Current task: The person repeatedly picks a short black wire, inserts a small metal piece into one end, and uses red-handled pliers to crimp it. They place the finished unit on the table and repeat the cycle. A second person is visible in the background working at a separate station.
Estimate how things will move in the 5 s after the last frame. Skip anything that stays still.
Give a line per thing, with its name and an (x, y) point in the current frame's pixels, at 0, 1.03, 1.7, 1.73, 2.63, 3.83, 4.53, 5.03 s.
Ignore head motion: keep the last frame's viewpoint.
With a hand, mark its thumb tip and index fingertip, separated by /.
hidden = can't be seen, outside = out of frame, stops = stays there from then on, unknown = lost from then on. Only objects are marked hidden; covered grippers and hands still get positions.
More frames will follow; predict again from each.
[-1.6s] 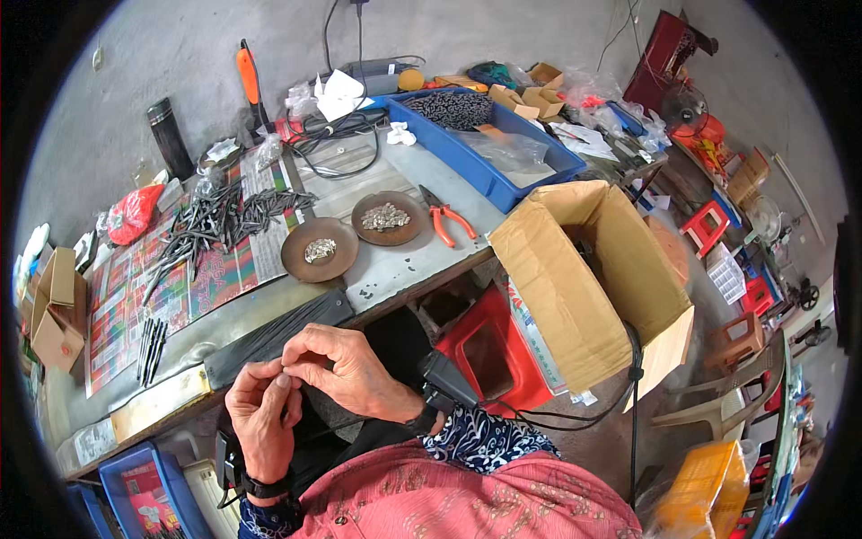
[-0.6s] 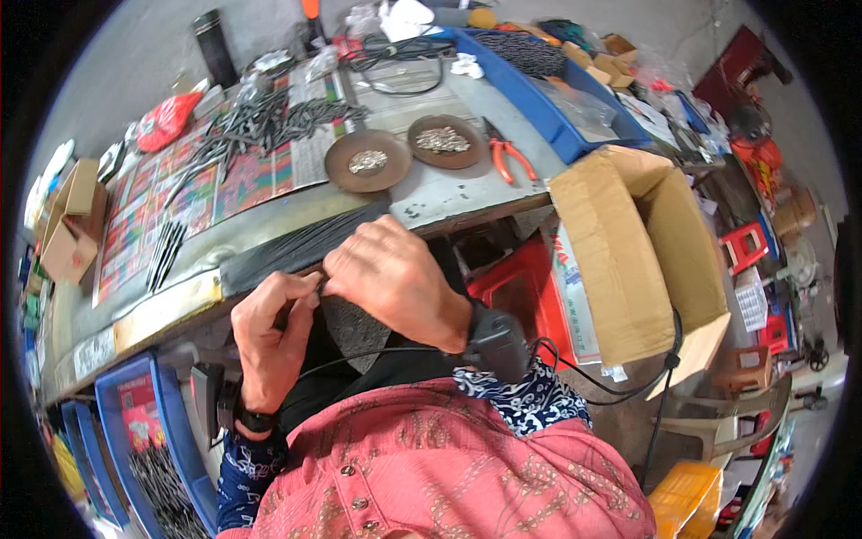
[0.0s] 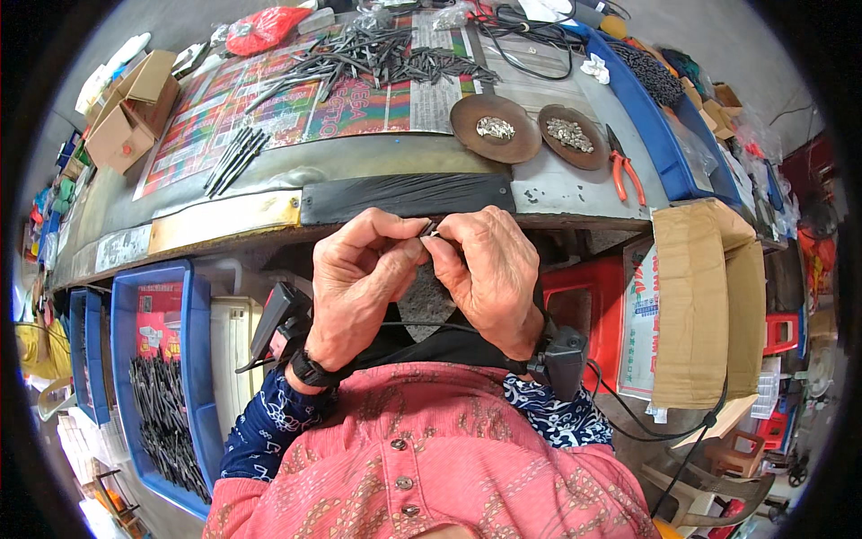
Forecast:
long black stick: (424, 230) hidden (368, 191) (369, 192) (373, 196) (378, 190) (401, 215) (399, 221)
small metal hinge piece: (434, 233) hidden (373, 189) (375, 189) (377, 194) (385, 185) (410, 212) (405, 220)
short black end piece: hidden hidden hidden hidden hidden (426, 170) (418, 227) (416, 242)
left hand: (416, 246)/(423, 230) (394, 239)/(402, 219) (358, 207)/(363, 192) (359, 207)/(364, 193) (364, 214)/(365, 198) (375, 203)/(375, 194) (404, 229)/(401, 213) (392, 230)/(396, 220)
right hand: (431, 240)/(445, 228) (392, 227)/(415, 173) (498, 81)/(500, 80) (497, 80)/(499, 79) (505, 92)/(509, 88) (433, 174)/(433, 154) (421, 237)/(424, 218) (424, 255)/(417, 231)

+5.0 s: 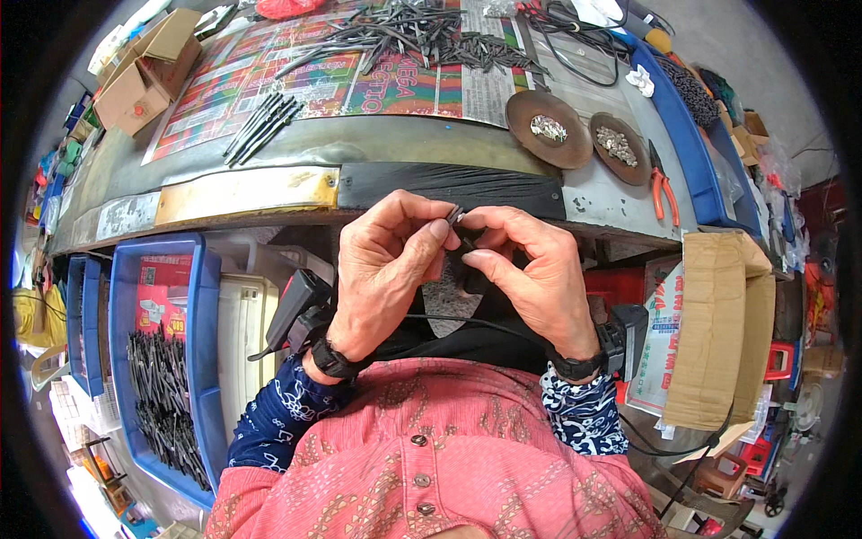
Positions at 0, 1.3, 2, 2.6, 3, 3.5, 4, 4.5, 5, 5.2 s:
red-handled pliers: (660, 181) (660, 181) (660, 181) (660, 181) (655, 177) (673, 178) (576, 140) (549, 134) (608, 160) (640, 181)
long black stick: (453, 216) (467, 241) (465, 241) (456, 219) (467, 180) (475, 171) (477, 178) (477, 176) (472, 175) (461, 186)
small metal hinge piece: (459, 216) (478, 232) (473, 232) (464, 212) (474, 178) (485, 168) (489, 174) (489, 173) (488, 172) (473, 184)
short black end piece: (466, 240) (485, 225) (478, 224) (481, 197) (485, 164) (495, 156) (501, 164) (502, 162) (501, 160) (489, 171)
left hand: (444, 225)/(449, 214) (461, 255)/(455, 243) (459, 256)/(456, 248) (457, 235)/(453, 220) (462, 193)/(463, 178) (473, 183)/(472, 168) (473, 189)/(472, 178) (483, 185)/(476, 177) (471, 187)/(473, 170) (453, 194)/(458, 177)
right hand: (473, 254)/(469, 228) (493, 207)/(498, 202) (480, 210)/(489, 210) (603, 191)/(614, 180) (646, 192)/(668, 179) (670, 188)/(685, 181) (566, 185)/(578, 158) (572, 177)/(591, 163) (597, 194)/(610, 191) (628, 201)/(638, 210)

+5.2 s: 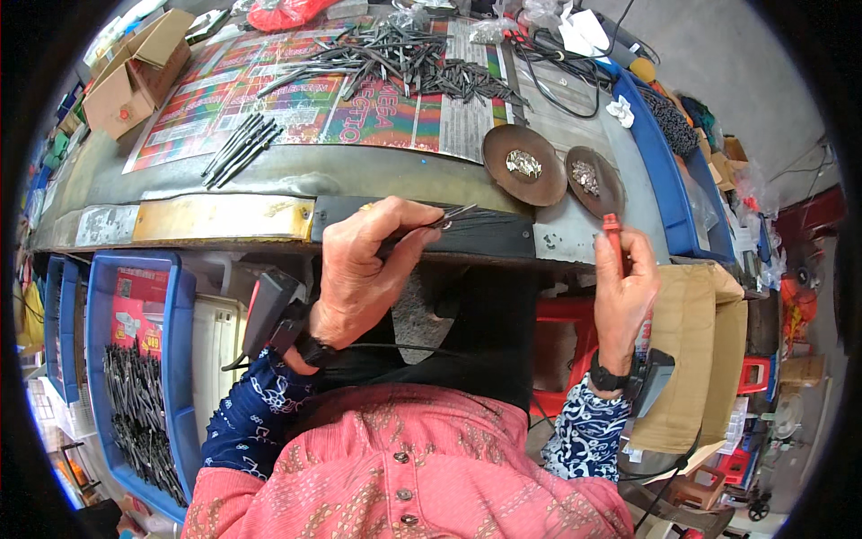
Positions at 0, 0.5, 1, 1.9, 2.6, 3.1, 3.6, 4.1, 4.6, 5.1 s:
red-handled pliers: (612, 226) (641, 219) (635, 215) (629, 213) (636, 222) stops
long black stick: (434, 224) (358, 227) hidden hidden hidden hidden hidden hidden hidden hidden
short black end piece: (462, 210) (375, 220) hidden hidden hidden hidden hidden hidden hidden hidden
long black stick: hidden hidden hidden hidden hidden hidden hidden (397, 119) (396, 146) (390, 160)
long black stick: hidden hidden hidden hidden hidden hidden hidden hidden (419, 127) (404, 142)
left hand: (426, 232)/(431, 215) (337, 240)/(355, 225) (421, 221)/(432, 216) (270, 163)/(267, 158) (275, 99)/(278, 85) (289, 78)/(286, 80) (351, 95)/(351, 89) (379, 124)/(384, 116) (379, 151)/(396, 137) (368, 170)/(400, 148)
right hand: (600, 238)/(609, 246) (633, 221)/(642, 235) (626, 223)/(638, 227) (623, 219)/(636, 225) (616, 224)/(632, 216) (588, 219)/(601, 210) (581, 218)/(594, 209) (539, 209)/(555, 190) (505, 191)/(534, 168) (515, 206)/(538, 177)

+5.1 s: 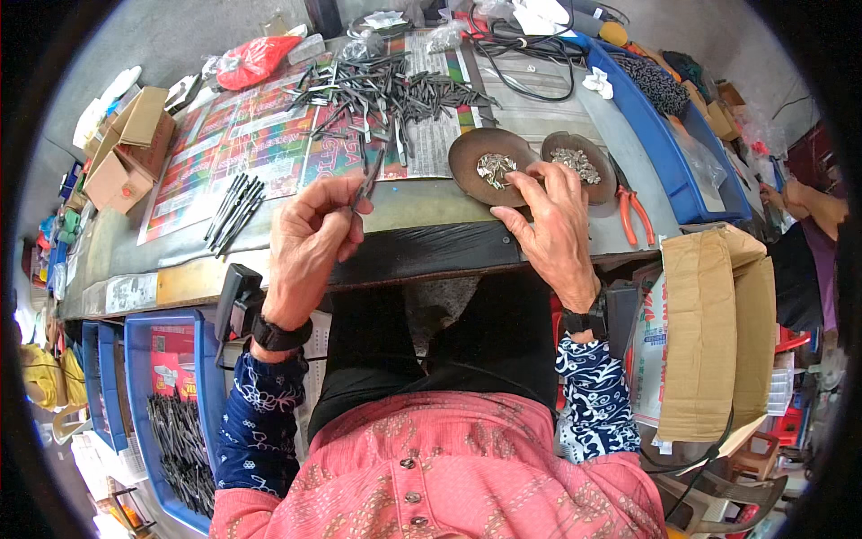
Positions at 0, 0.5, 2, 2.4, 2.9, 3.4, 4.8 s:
long black stick: (358, 197) (385, 224) (391, 278) (420, 303) (440, 321) (436, 297) (433, 295)
left hand: (341, 211)/(365, 184) (375, 238)/(383, 220) (400, 282)/(408, 267) (424, 298)/(430, 290) (446, 324)/(444, 309) (437, 321)/(429, 301) (435, 311)/(429, 292)
right hand: (496, 211)/(515, 176) (510, 212)/(518, 192) (442, 284)/(445, 275) (448, 290)/(458, 282) (450, 289)/(457, 283) (448, 292)/(457, 285) (442, 295)/(442, 284)

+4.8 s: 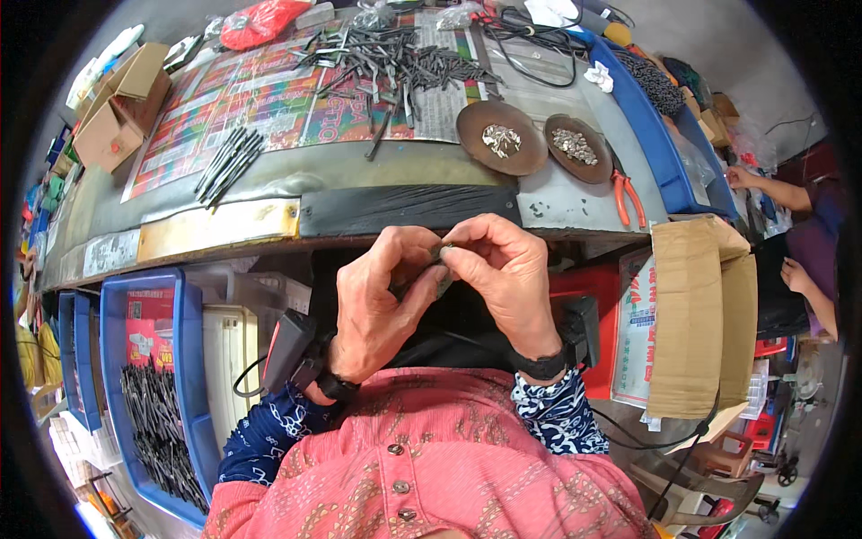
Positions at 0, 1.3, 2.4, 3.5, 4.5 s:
long black stick: (436, 252) (430, 235) (427, 249) (415, 240) (385, 232)
small metal hinge piece: hidden hidden (431, 250) (423, 242) (391, 233)
left hand: (436, 270)/(433, 248) (416, 248)/(428, 228) (420, 259)/(427, 242) (404, 256)/(411, 238) (376, 245)/(381, 227)
right hand: (446, 253)/(446, 241) (564, 170)/(573, 164) (434, 256)/(442, 243) (421, 251)/(435, 239) (412, 180)/(423, 152)

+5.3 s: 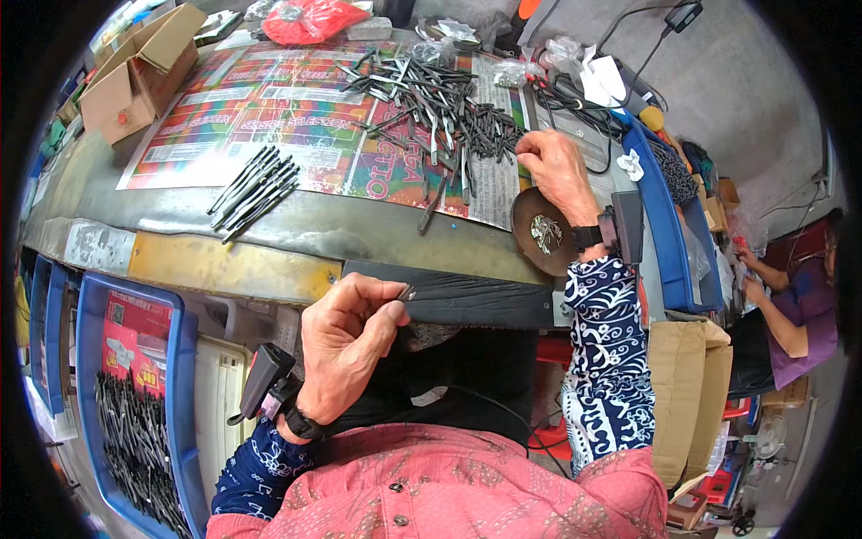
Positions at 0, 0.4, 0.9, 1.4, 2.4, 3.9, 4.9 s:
red-handled pliers: (641, 290) (641, 290) (641, 290) (641, 290) (641, 290) (629, 273) (593, 318)
long black stick: (403, 295) (404, 297) (415, 294) (450, 329) (457, 355) (462, 300) (469, 293)
small metal hinge piece: (411, 295) (411, 297) (423, 294) (457, 329) (472, 350) (467, 301) (480, 293)
short black end piece: hidden (509, 155) (497, 219) (465, 353) (483, 347) (478, 285) (491, 281)
left hand: (398, 305)/(401, 291) (396, 308)/(402, 294) (410, 309)/(411, 290) (447, 344)/(446, 322) (449, 368)/(443, 358) (454, 308)/(461, 297) (468, 300)/(465, 290)
right hand: (521, 153)/(523, 153) (516, 153)/(522, 157) (499, 272)/(495, 261) (464, 360)/(467, 340) (496, 337)/(490, 332) (617, 287)/(642, 275) (571, 339)/(589, 312)

